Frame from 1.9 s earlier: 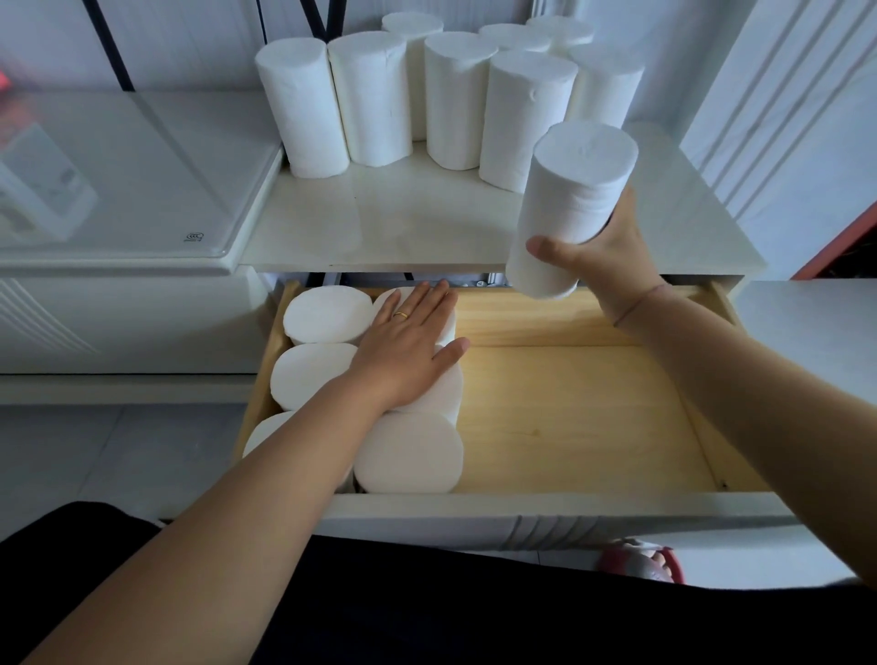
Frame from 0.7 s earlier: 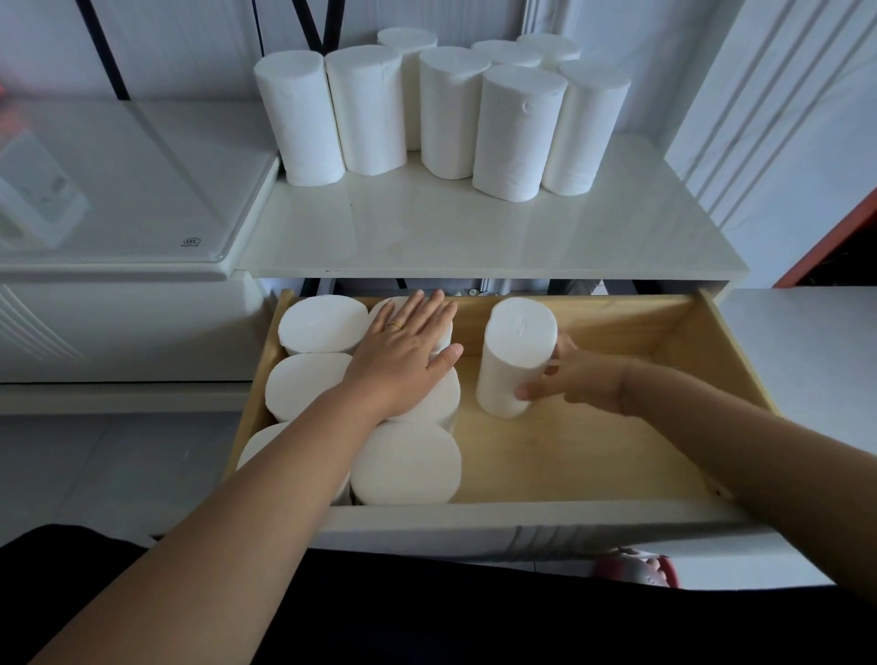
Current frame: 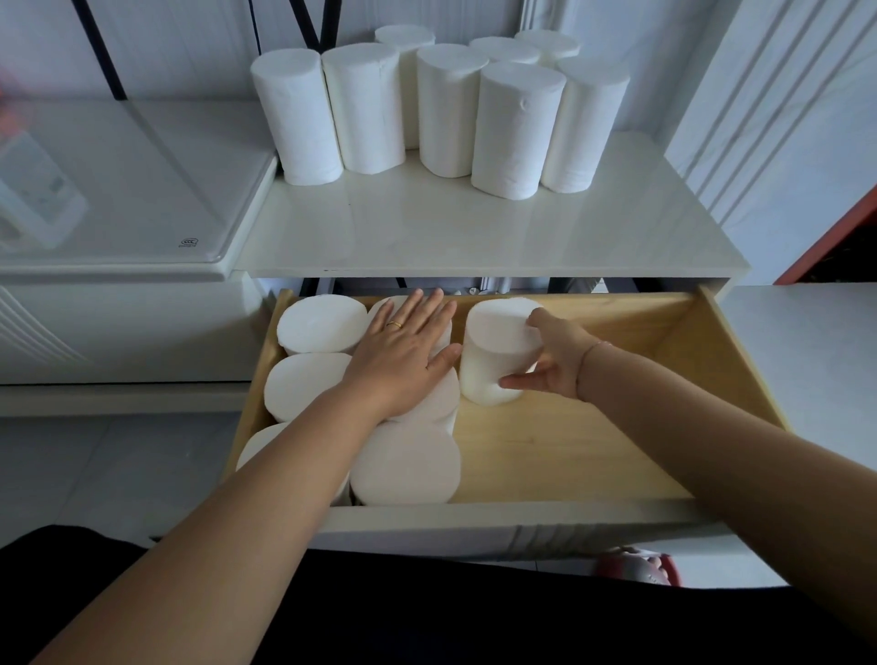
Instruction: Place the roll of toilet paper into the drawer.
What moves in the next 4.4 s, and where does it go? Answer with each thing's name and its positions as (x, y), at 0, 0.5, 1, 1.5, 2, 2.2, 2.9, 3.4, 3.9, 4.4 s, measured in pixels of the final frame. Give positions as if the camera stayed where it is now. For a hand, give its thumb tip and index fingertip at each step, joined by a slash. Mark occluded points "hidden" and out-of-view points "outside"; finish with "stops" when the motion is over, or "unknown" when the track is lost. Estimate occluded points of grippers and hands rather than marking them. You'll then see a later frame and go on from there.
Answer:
white toilet paper roll: (517, 130) (517, 130) (517, 130) (517, 130) (485, 137) (485, 138) (491, 155) (587, 225) (599, 332) (586, 361)
left hand: (455, 338)/(451, 292) (463, 344)/(460, 295) (486, 316)/(479, 260) (481, 319)/(463, 256) (482, 319)/(463, 256) (482, 319)/(463, 257) (480, 321)/(464, 258) (483, 322)/(469, 263) (498, 340)/(497, 292) (498, 340)/(497, 290)
right hand: (518, 322)/(523, 332) (484, 329)/(489, 333) (531, 232)/(550, 246) (499, 166)/(543, 145) (455, 160)/(505, 117) (465, 158)/(505, 126) (466, 167)/(510, 136) (571, 269)/(578, 212) (593, 366)/(593, 305) (594, 401)/(585, 328)

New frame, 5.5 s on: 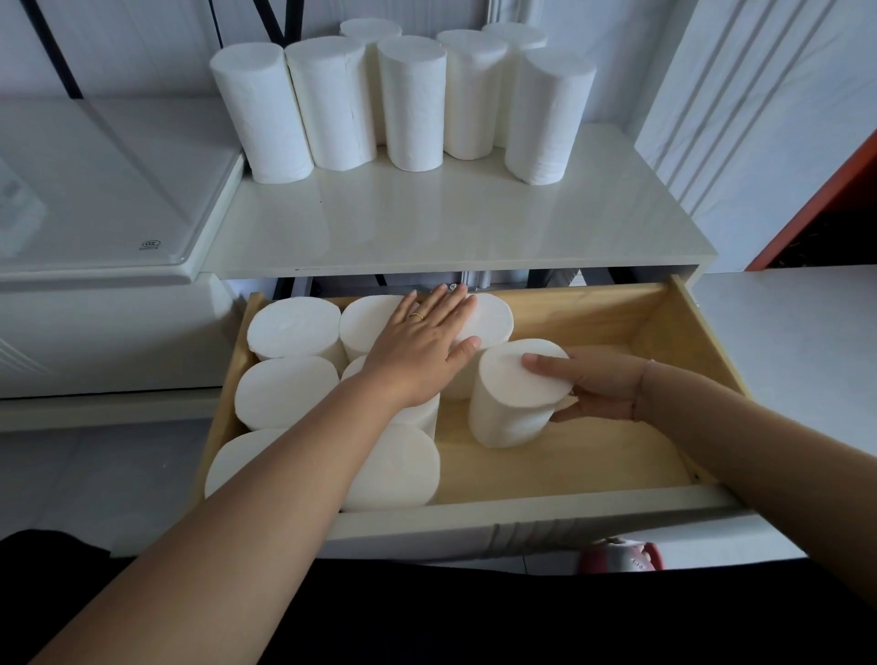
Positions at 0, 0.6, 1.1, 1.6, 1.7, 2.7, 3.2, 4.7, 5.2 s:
white toilet paper roll: (518, 392) (484, 400) stops
white toilet paper roll: (550, 117) (550, 117) (550, 117) (550, 117) (544, 108) (573, 171) (612, 254) (581, 385) (560, 458)
left hand: (472, 331)/(471, 286) (471, 331)/(471, 285) (484, 309)/(482, 257) (490, 306)/(481, 250) (488, 303)/(479, 248) (484, 313)/(483, 259) (492, 340)/(489, 291) stops
right hand: (526, 362)/(512, 367) (483, 368)/(484, 390) (528, 261)/(548, 291) (520, 152)/(579, 136) (513, 140)/(574, 123) (543, 201)/(594, 159) (587, 308)/(593, 238) (581, 350)/(562, 348) (550, 439)/(533, 433)

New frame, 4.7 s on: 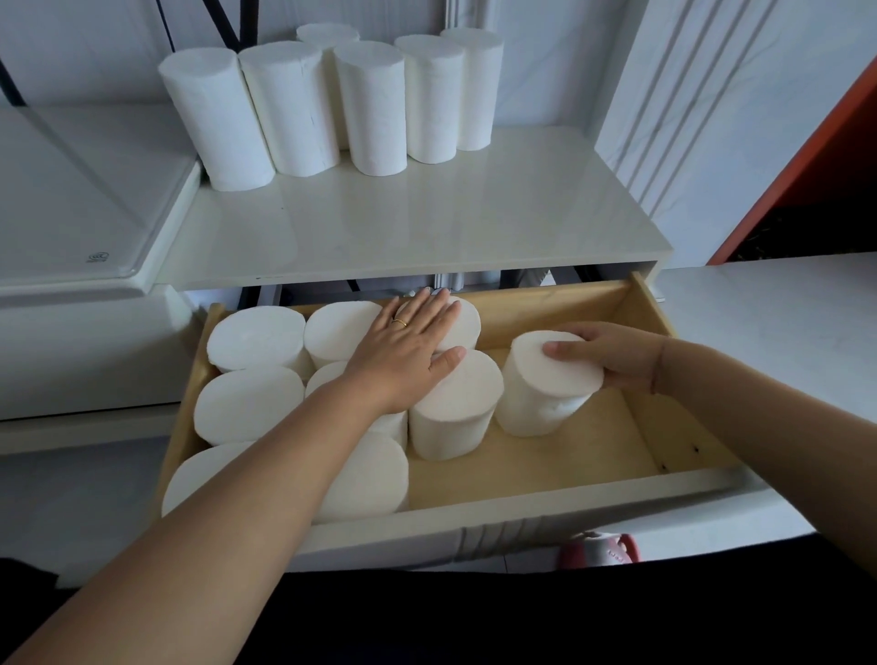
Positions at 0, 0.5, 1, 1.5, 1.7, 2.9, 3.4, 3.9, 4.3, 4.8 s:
white toilet paper roll: (548, 383) (529, 456) (500, 456) (460, 462) stops
white toilet paper roll: (373, 108) (373, 108) (373, 108) (373, 108) (373, 108) (369, 100) (397, 129) (476, 187) (549, 231) (547, 326)
left hand: (458, 340)/(455, 291) (457, 341)/(455, 291) (457, 340)/(455, 292) (458, 340)/(456, 292) (458, 337)/(454, 286) (368, 264)/(342, 237) (370, 264)/(342, 231) (452, 311)/(436, 250) (466, 329)/(456, 271) (472, 339)/(468, 289)
right hand: (546, 348)/(530, 347) (518, 437)/(503, 432) (518, 447)/(505, 454) (465, 458)/(461, 465) (468, 453)/(471, 462) (346, 124)/(398, 105) (387, 158)/(431, 134) (461, 229)/(505, 190) (530, 281)/(561, 223) (545, 370)/(546, 301)

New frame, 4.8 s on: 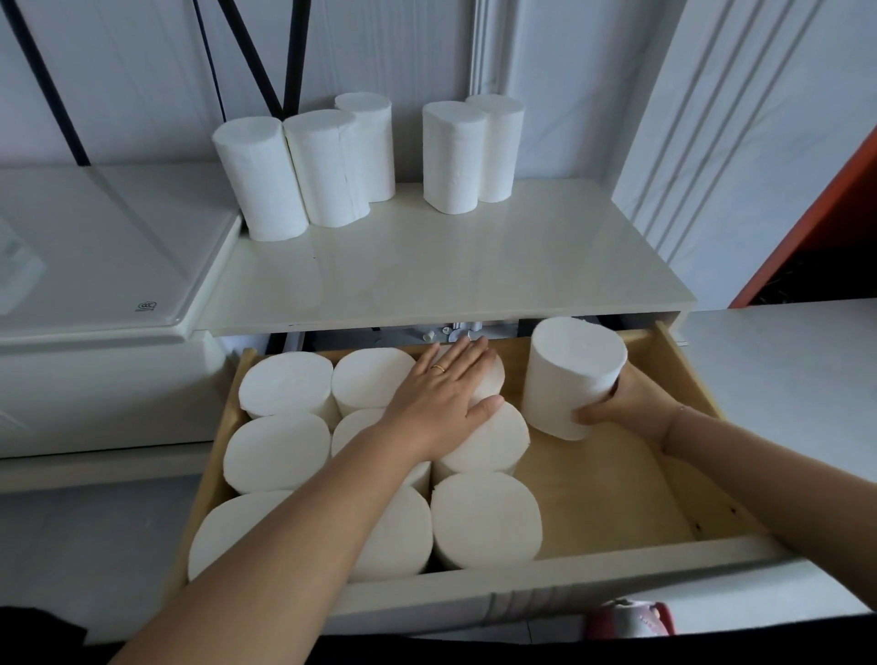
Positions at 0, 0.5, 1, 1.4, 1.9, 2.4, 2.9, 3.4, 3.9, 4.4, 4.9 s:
white toilet paper roll: (571, 377) (566, 388) (563, 387) (540, 383) stops
white toilet paper roll: (327, 169) (327, 169) (327, 169) (327, 169) (327, 169) (327, 169) (327, 169) (327, 169) (329, 163) (342, 172) (434, 213)
left hand: (496, 388)/(492, 338) (496, 388)/(491, 338) (497, 388)/(493, 338) (497, 389)/(492, 339) (500, 389)/(497, 338) (503, 389)/(508, 344) (414, 306)/(397, 268) (344, 296)/(318, 266) (368, 302)/(345, 271) (366, 301)/(345, 268) (450, 330)/(426, 287)
right hand: (569, 420)/(568, 350) (583, 422)/(576, 365) (566, 368)/(568, 371) (538, 368)/(542, 371) (530, 363)/(553, 369) (516, 401)/(566, 360) (396, 276)/(448, 222) (311, 204)/(368, 166) (295, 182)/(368, 145) (318, 203)/(372, 171) (409, 246)/(458, 210)

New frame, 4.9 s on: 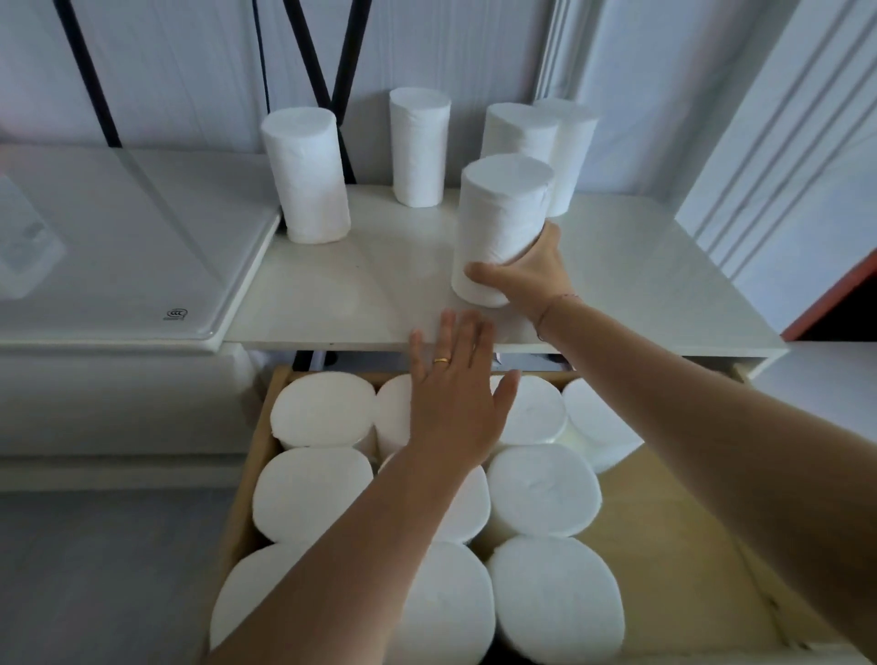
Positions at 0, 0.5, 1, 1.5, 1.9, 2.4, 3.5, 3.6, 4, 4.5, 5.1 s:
white toilet paper roll: (500, 229) (623, 286) (773, 364) (702, 424) (686, 431) (676, 441) (657, 503) (654, 504) (632, 504) (620, 506) (625, 520)
left hand: (512, 364)/(484, 311) (588, 453)/(583, 386) (587, 454)/(590, 395) (590, 454)/(591, 393) (589, 453)/(591, 392) (589, 453)/(591, 392) (590, 453)/(590, 391) (592, 456)/(590, 391) (610, 475)/(599, 399) stops
right hand: (468, 264)/(522, 227) (574, 322)/(633, 278) (719, 414)/(741, 334) (678, 471)/(703, 379) (656, 476)/(701, 383) (669, 469)/(696, 388) (668, 449)/(648, 465) (666, 448)/(645, 464) (641, 455)/(629, 477) (634, 433)/(639, 436) (629, 428)/(621, 438)

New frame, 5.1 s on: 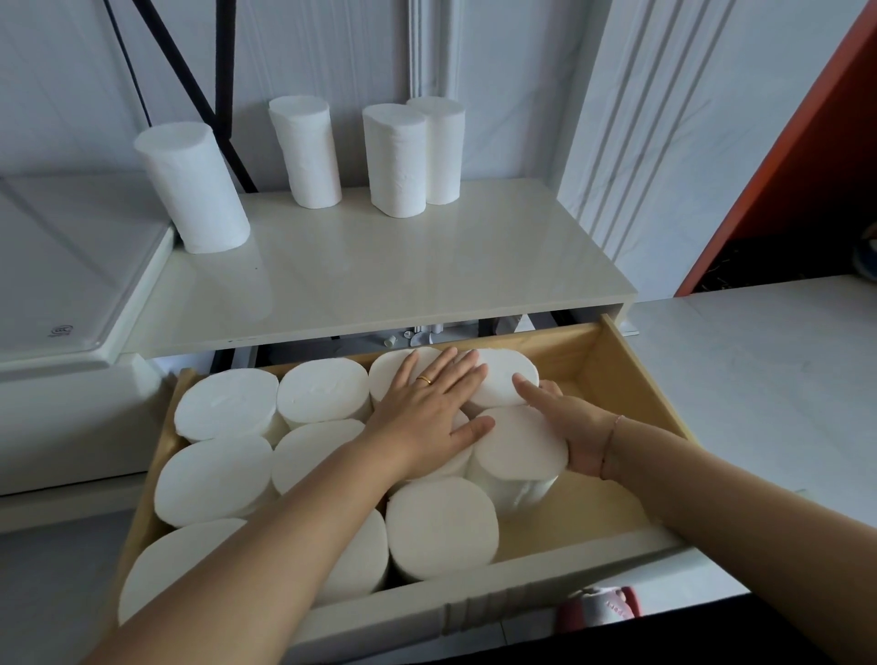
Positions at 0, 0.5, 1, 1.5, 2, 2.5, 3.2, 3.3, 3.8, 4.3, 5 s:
white toilet paper roll: (192, 188) (192, 188) (192, 188) (192, 188) (192, 188) (193, 184) (332, 239) (375, 247) (575, 292) (566, 363) (564, 373)
left hand: (490, 412)/(486, 355) (507, 468)/(501, 368) (504, 463)/(501, 367) (356, 311)/(330, 269) (254, 314)/(217, 288) (253, 313)/(218, 288) (284, 317)/(264, 286) (318, 320)/(302, 288) (477, 392)/(478, 348) (479, 402)/(483, 355) (483, 408)/(482, 355)
right hand: (510, 377)/(514, 390) (526, 357)/(512, 414) (520, 373)/(500, 420) (405, 272)/(438, 248) (192, 229)/(257, 170) (169, 209)/(222, 153) (307, 275)/(346, 206) (347, 286)/(388, 217) (545, 331)/(577, 255) (543, 412)/(560, 324) (550, 342)/(555, 336)

